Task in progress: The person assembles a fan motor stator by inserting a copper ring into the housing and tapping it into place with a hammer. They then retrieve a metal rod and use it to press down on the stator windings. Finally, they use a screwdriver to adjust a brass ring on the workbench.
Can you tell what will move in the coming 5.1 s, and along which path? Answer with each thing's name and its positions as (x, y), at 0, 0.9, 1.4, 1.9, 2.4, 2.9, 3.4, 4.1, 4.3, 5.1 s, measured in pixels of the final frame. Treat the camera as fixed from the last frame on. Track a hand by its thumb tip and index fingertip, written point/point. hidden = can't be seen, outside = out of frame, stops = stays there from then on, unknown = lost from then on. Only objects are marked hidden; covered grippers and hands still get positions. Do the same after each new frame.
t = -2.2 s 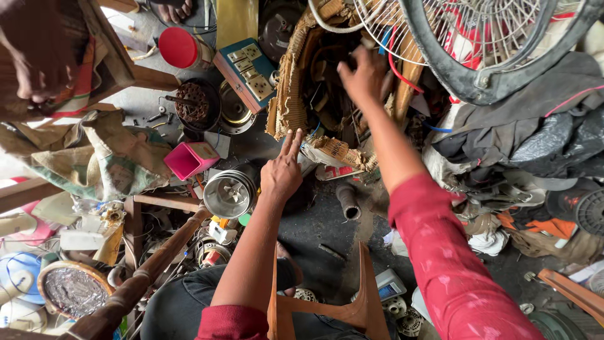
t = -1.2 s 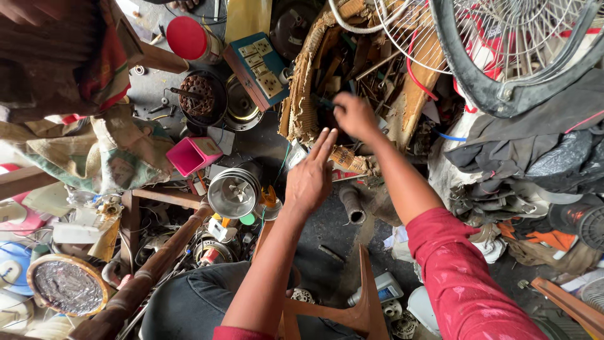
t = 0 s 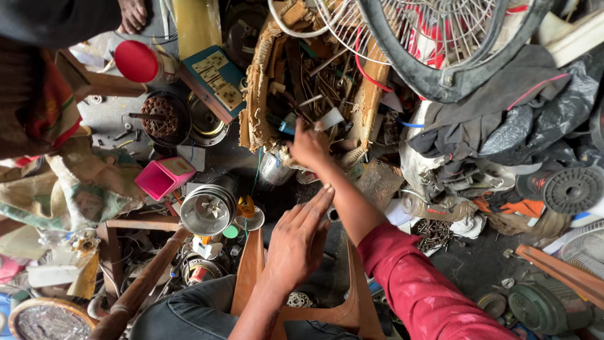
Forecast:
blue-handled pliers: (291, 127) (299, 135) (317, 115) stops
left hand: (325, 224)/(327, 188) (310, 221)/(307, 188) (309, 218)/(307, 186) (301, 209)/(301, 178) (302, 190)/(304, 157) (314, 149)/(305, 110) (298, 166)/(304, 131) (293, 176)/(302, 147) (294, 175)/(302, 146) (292, 183)/(302, 149)
right hand: (288, 145)/(300, 117) (289, 143)/(318, 121) (320, 86)/(336, 79) (337, 82)/(345, 62) (341, 110)/(343, 105) (334, 79)/(352, 58) (323, 113)/(321, 85) (345, 77)/(355, 67) (342, 83)/(349, 63) (348, 78)/(351, 66)

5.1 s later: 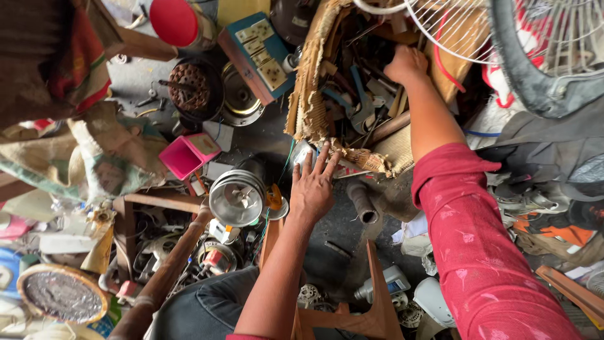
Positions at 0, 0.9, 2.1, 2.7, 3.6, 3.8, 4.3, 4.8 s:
left hand: (320, 187)/(336, 151) (322, 178)/(343, 141) unknown
right hand: (391, 70)/(396, 55) (394, 56)/(398, 57) unknown

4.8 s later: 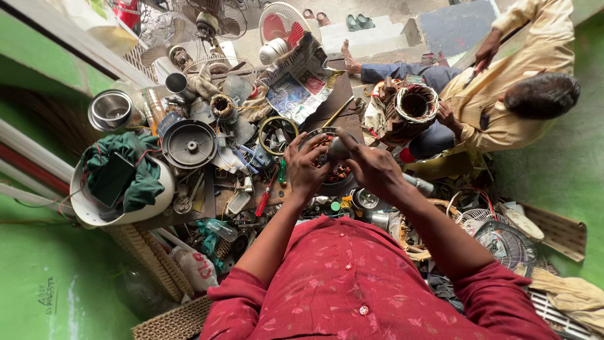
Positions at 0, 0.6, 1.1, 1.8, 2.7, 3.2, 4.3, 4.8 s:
fan stator with copper coils in gray housing: (330, 162) (330, 162) (330, 162) (330, 162) (339, 162) (331, 147) (357, 148) (357, 148)
hammer with gray metal handle: (354, 156) (352, 156) (352, 158) (396, 146) (355, 161) (342, 138) (378, 140) (367, 145)
left hand: (338, 162)/(330, 150) (334, 161)/(331, 148) (331, 161)/(329, 147) (298, 161)/(297, 146) (346, 165)/(343, 150) (346, 159)/(345, 145) (360, 156)/(356, 143) (352, 151)/(351, 137)
right hand: (346, 165)/(342, 129) (344, 165)/(333, 132) (341, 166)/(333, 134) (382, 151)/(414, 118) (346, 163)/(362, 143) (332, 149)/(344, 133) (371, 152)/(385, 135) (358, 151)/(357, 115)

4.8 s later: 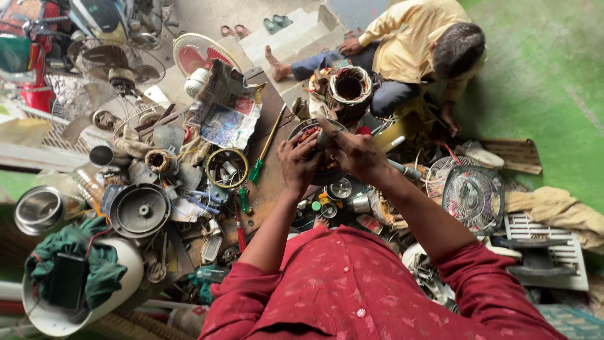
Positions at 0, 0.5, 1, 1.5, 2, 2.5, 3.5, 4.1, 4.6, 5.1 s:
hammer with gray metal handle: (340, 144) (340, 142) (338, 145) (337, 147) (337, 147) (339, 146) (345, 148) (348, 140) (347, 145) (352, 135)
left hand: (324, 151)/(321, 137) (326, 148)/(324, 134) (325, 150)/(322, 138) (324, 148)/(323, 135) (326, 148)/(324, 136) (327, 149)/(325, 138) (332, 150)/(326, 144) (335, 150)/(332, 141) (335, 150)/(333, 137) (337, 151)/(334, 143)
right hand: (328, 151)/(320, 114) (331, 151)/(322, 111) (326, 151)/(322, 113) (326, 153)/(320, 117) (326, 146)/(321, 111) (329, 148)/(325, 114) (325, 144)/(319, 117) (335, 141)/(335, 107) (336, 149)/(333, 111) (339, 141)/(347, 103)

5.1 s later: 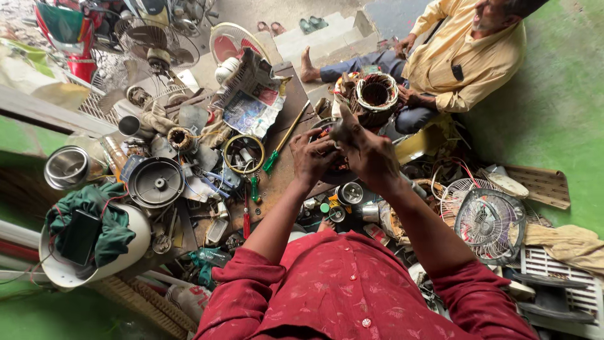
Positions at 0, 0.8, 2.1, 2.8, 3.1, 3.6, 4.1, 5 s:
fan stator with copper coils in gray housing: (338, 149) (338, 149) (338, 149) (338, 149) (338, 149) (331, 163) hidden hidden
hammer with gray metal handle: (352, 139) (360, 146) (277, 188) (280, 194) stops
large brass ring: (243, 154) (243, 154) (243, 154) (243, 154) (243, 154) (243, 147) (214, 149) (262, 205)
left hand: (340, 153)/(336, 145) (340, 155)/(338, 143) (259, 188)/(258, 187) (228, 166)/(226, 170) (240, 161)/(235, 160) (233, 143)/(231, 134) (192, 157)/(190, 152) (288, 169)/(290, 156)
right hand: (340, 145)/(345, 108) (348, 155)/(363, 118) (286, 195)/(279, 170) (305, 224)/(300, 210) (338, 241)/(337, 228) (355, 203)/(362, 195) unknown

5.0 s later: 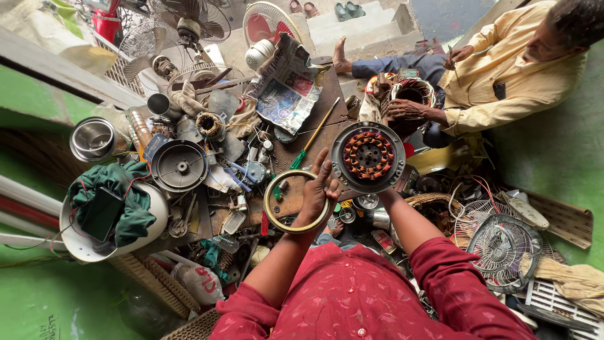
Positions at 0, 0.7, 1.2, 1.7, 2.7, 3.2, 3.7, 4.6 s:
fan stator with copper coils in gray housing: hidden (298, 133) (270, 141) (268, 142) (279, 132) (288, 142) (295, 149) (295, 149)
large brass ring: (296, 201) (240, 200) (225, 199) (220, 198) (230, 189) (228, 200) (342, 205) (381, 194)
left hand: (326, 166)/(325, 152) (272, 154)/(258, 137) (255, 158)/(249, 148) (254, 159)/(248, 149) (256, 151)/(246, 139) (246, 155)/(233, 141) (357, 168)/(357, 157) (374, 168)/(375, 170)

